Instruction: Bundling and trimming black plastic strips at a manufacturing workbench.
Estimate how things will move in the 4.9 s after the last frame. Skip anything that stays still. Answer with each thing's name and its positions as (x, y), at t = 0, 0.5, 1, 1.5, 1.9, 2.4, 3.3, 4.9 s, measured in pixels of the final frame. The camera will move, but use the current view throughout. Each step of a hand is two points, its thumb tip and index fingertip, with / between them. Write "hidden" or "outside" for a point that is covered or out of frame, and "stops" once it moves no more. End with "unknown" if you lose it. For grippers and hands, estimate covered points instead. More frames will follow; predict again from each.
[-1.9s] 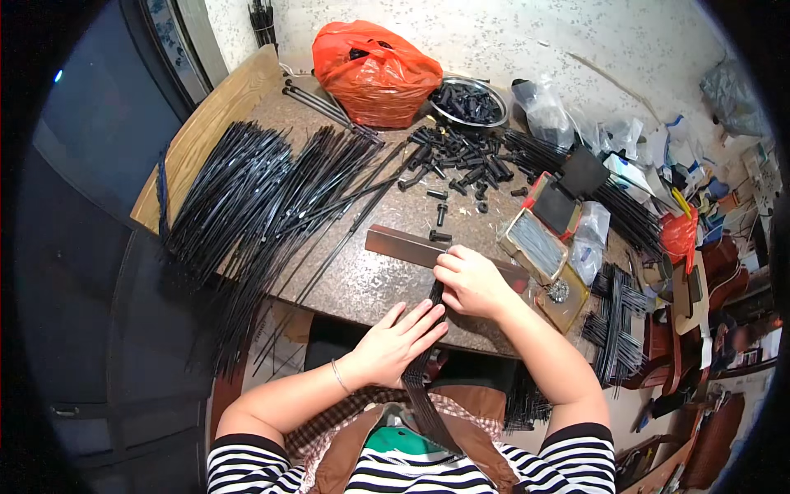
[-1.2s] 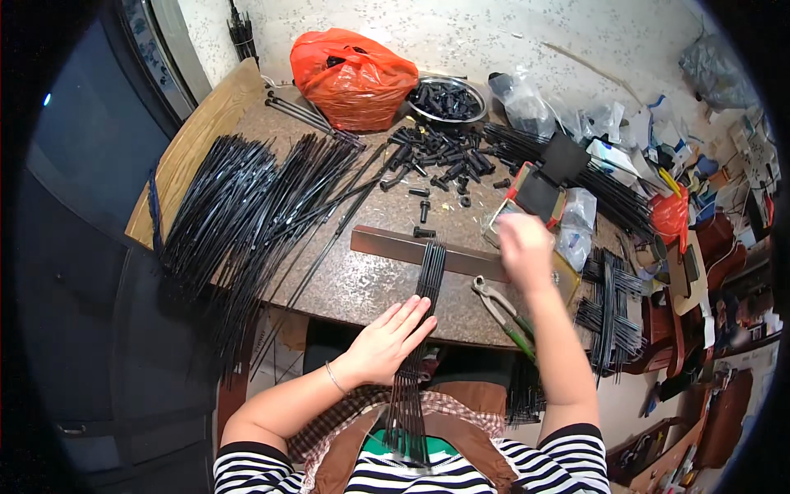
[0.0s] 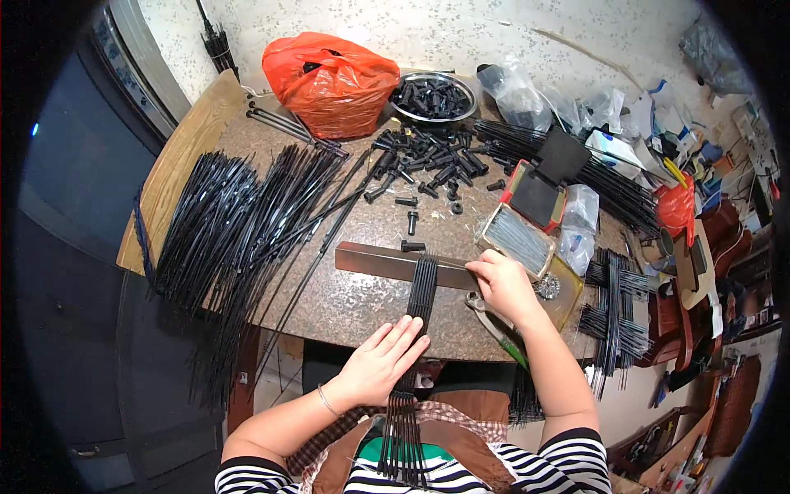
thin metal wire: (454, 263) (435, 261) (427, 263) (427, 265) (424, 266) (419, 268) (419, 270) (425, 267)
right hand: (485, 287)/(480, 279) (468, 286)/(456, 274) (460, 287)/(451, 278) (459, 289)/(451, 280) (460, 291)/(448, 282) (458, 292)/(444, 283) (450, 291)/(448, 283) (463, 284)/(458, 279)

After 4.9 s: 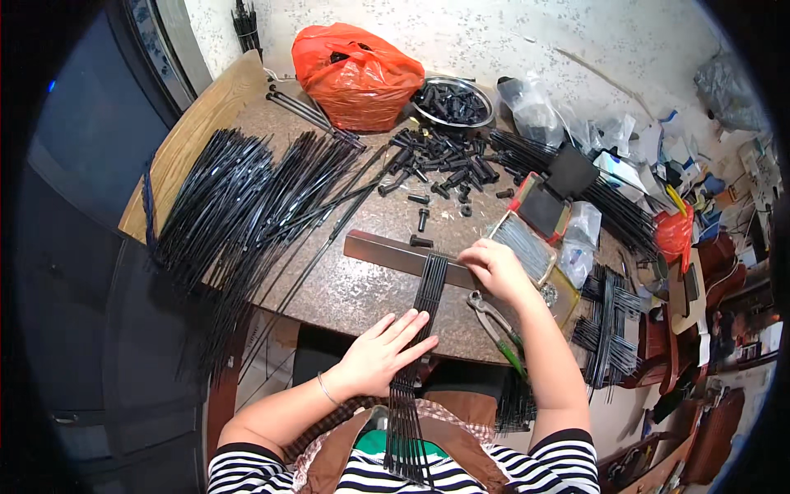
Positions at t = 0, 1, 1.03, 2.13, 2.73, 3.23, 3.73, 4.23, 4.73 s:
bundle of black umbrella ribs: (409, 368) (410, 378) (411, 377) (416, 372) (412, 375) (410, 377) (409, 378) (410, 380) (403, 395)
thin metal wire: (444, 257) (441, 266) (441, 265) (449, 262) (446, 263) (444, 263) (442, 264) (442, 265) (442, 277)
thin metal wire: hidden hidden hidden (474, 268) (470, 269) (464, 269) (462, 270) (452, 271) (446, 282)
right hand: (479, 276)/(475, 271) (530, 269)/(532, 265) (528, 268)/(530, 262) (509, 294)/(501, 284) (505, 294)/(497, 285) (502, 295)/(492, 285) (501, 296)/(492, 286) (498, 297)/(485, 286) (473, 301)/(469, 291)

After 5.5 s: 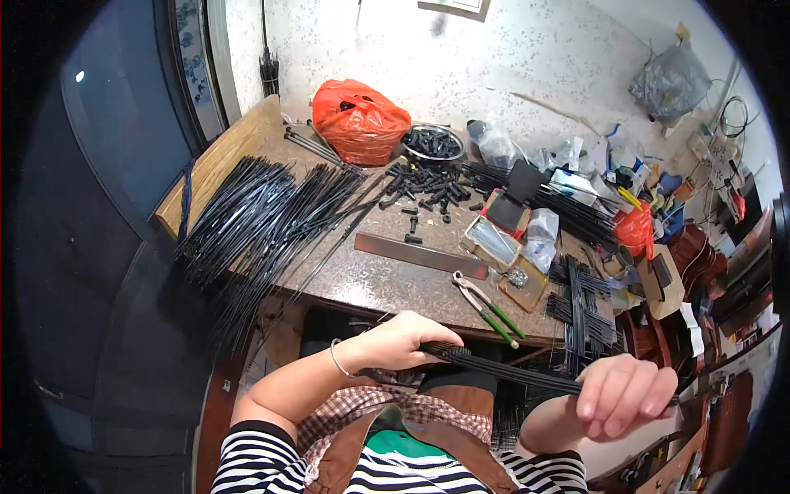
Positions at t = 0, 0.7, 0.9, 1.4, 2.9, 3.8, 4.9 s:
bundle of black umbrella ribs: (525, 374) (536, 235) (463, 273) (456, 286) (408, 357) (418, 338) (426, 335)
long black plastic runner sleeve: (413, 238) (413, 238) hidden hidden (415, 286) (381, 303) (392, 326)
thin metal wire: hidden hidden hidden hidden (441, 292) (427, 289) (426, 281)
left hand: (446, 360)/(458, 348) (481, 316)/(492, 296) (489, 236)/(488, 209) (459, 181)/(461, 174) (436, 271)/(431, 272) (418, 295)/(423, 287) (427, 290)/(427, 282)
right hand: (678, 407)/(646, 402) (557, 235)/(539, 225) (471, 274)/(461, 269) (478, 256)/(472, 256) (430, 304)/(427, 302) (438, 298)/(444, 293) (440, 293)/(442, 293)

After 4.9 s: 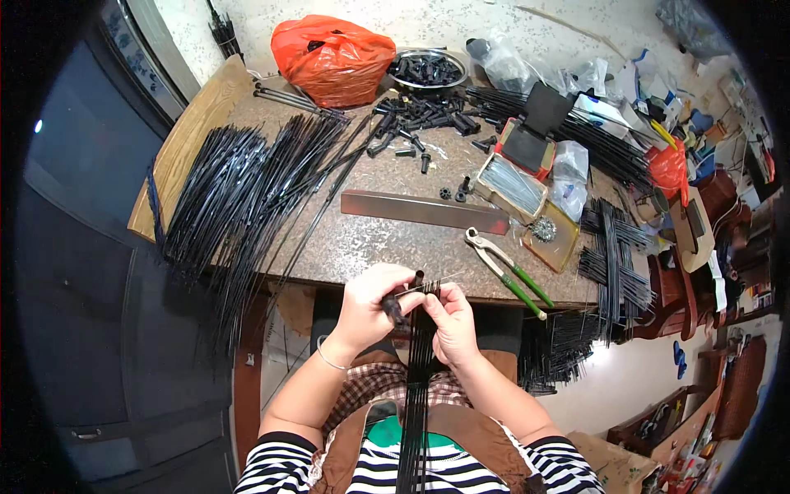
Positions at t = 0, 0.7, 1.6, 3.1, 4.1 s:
bundle of black umbrella ribs: (418, 370) (429, 392) (420, 387) (371, 402) (370, 397)
long black plastic runner sleeve: (394, 310) (382, 291) (419, 267) (401, 326) (398, 322)
short black plastic notch cap: (417, 280) (421, 300) hidden hidden hidden
thin metal wire: (417, 289) (429, 312) (438, 292) (415, 333) (414, 328)
left hand: (420, 303)/(419, 291) (410, 318)/(422, 296) (430, 306)/(431, 286) (387, 361)/(390, 348) (387, 359)/(384, 353)
right hand: (438, 306)/(442, 302) (440, 335)/(428, 328) (435, 324)/(427, 320) (417, 359)/(402, 349) (414, 360)/(401, 351)

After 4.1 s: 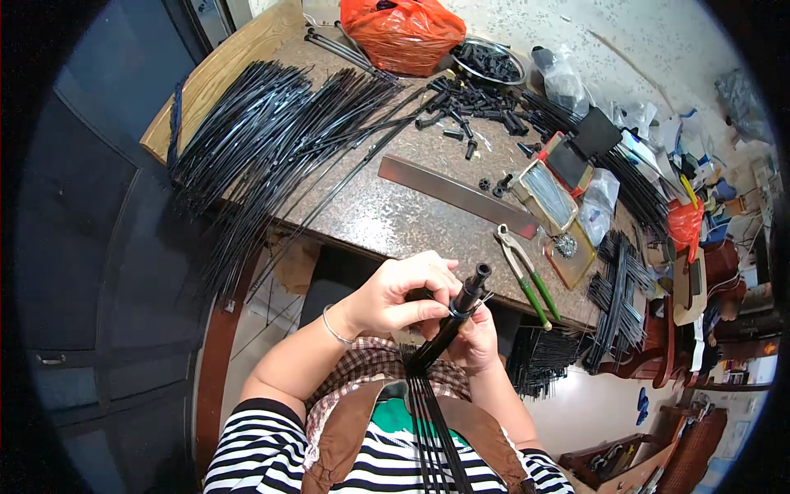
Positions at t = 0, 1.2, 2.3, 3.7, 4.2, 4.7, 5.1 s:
bundle of black umbrella ribs: (417, 367) (446, 375) (460, 309) (454, 318) (466, 303) (520, 307) (519, 377)
long black plastic runner sleeve: (473, 287) (494, 290) (489, 277) (479, 306) (477, 268) (537, 285) (549, 361)
left hand: (451, 325)/(449, 319) (469, 339)/(486, 296) (484, 326)/(495, 295) (482, 377)/(495, 341) (502, 327)/(494, 312) (555, 357)/(553, 348) (542, 408)/(578, 341)
right hand: (474, 331)/(456, 320) (490, 338)/(476, 326) (488, 335)/(492, 327) (477, 364)/(497, 341) (485, 324)/(505, 314) (547, 365)/(569, 362) (543, 367)/(554, 344)

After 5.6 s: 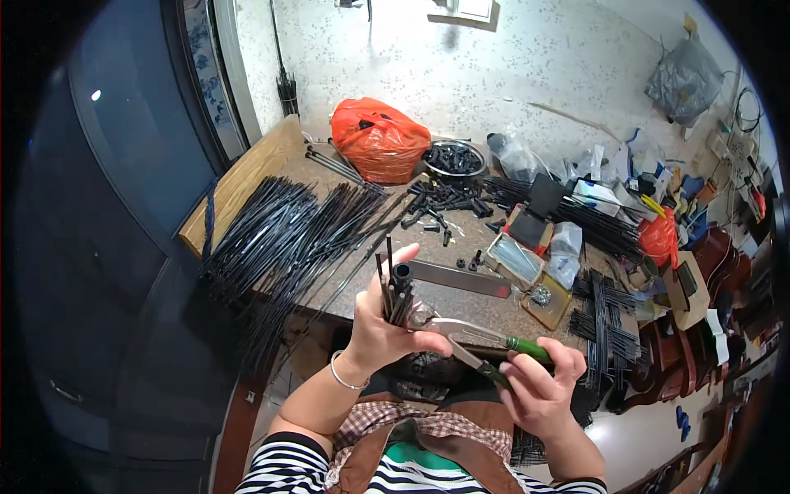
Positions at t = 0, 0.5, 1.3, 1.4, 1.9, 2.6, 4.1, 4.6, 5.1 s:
bundle of black umbrella ribs: (397, 303) (371, 304) (375, 299) (369, 297) (380, 299) (336, 299) (400, 298) stops
green-handled pincers: (481, 346) (452, 341) (452, 339) (449, 342) (420, 368) (464, 327) (454, 376) (446, 370) (447, 360)
long black plastic runner sleeve: (402, 278) (383, 282) (394, 279) (388, 278) (402, 278) (336, 280) (421, 287) (428, 283) (423, 280)
left hand: (451, 367)/(416, 266) (425, 374)/(408, 294) (419, 372)/(406, 299) (417, 370)/(404, 299) (424, 349)/(413, 311) (386, 340)/(380, 318) (441, 335)/(434, 309) (441, 373)/(436, 308) (452, 348)/(432, 311)
right hand: (515, 398)/(520, 384) (489, 390)/(488, 355) (478, 385)/(477, 347) (469, 395)/(465, 363) (425, 420)/(412, 401) (479, 401)/(480, 385) (478, 435)/(463, 422) (463, 424)/(445, 407) (459, 405)/(440, 374)

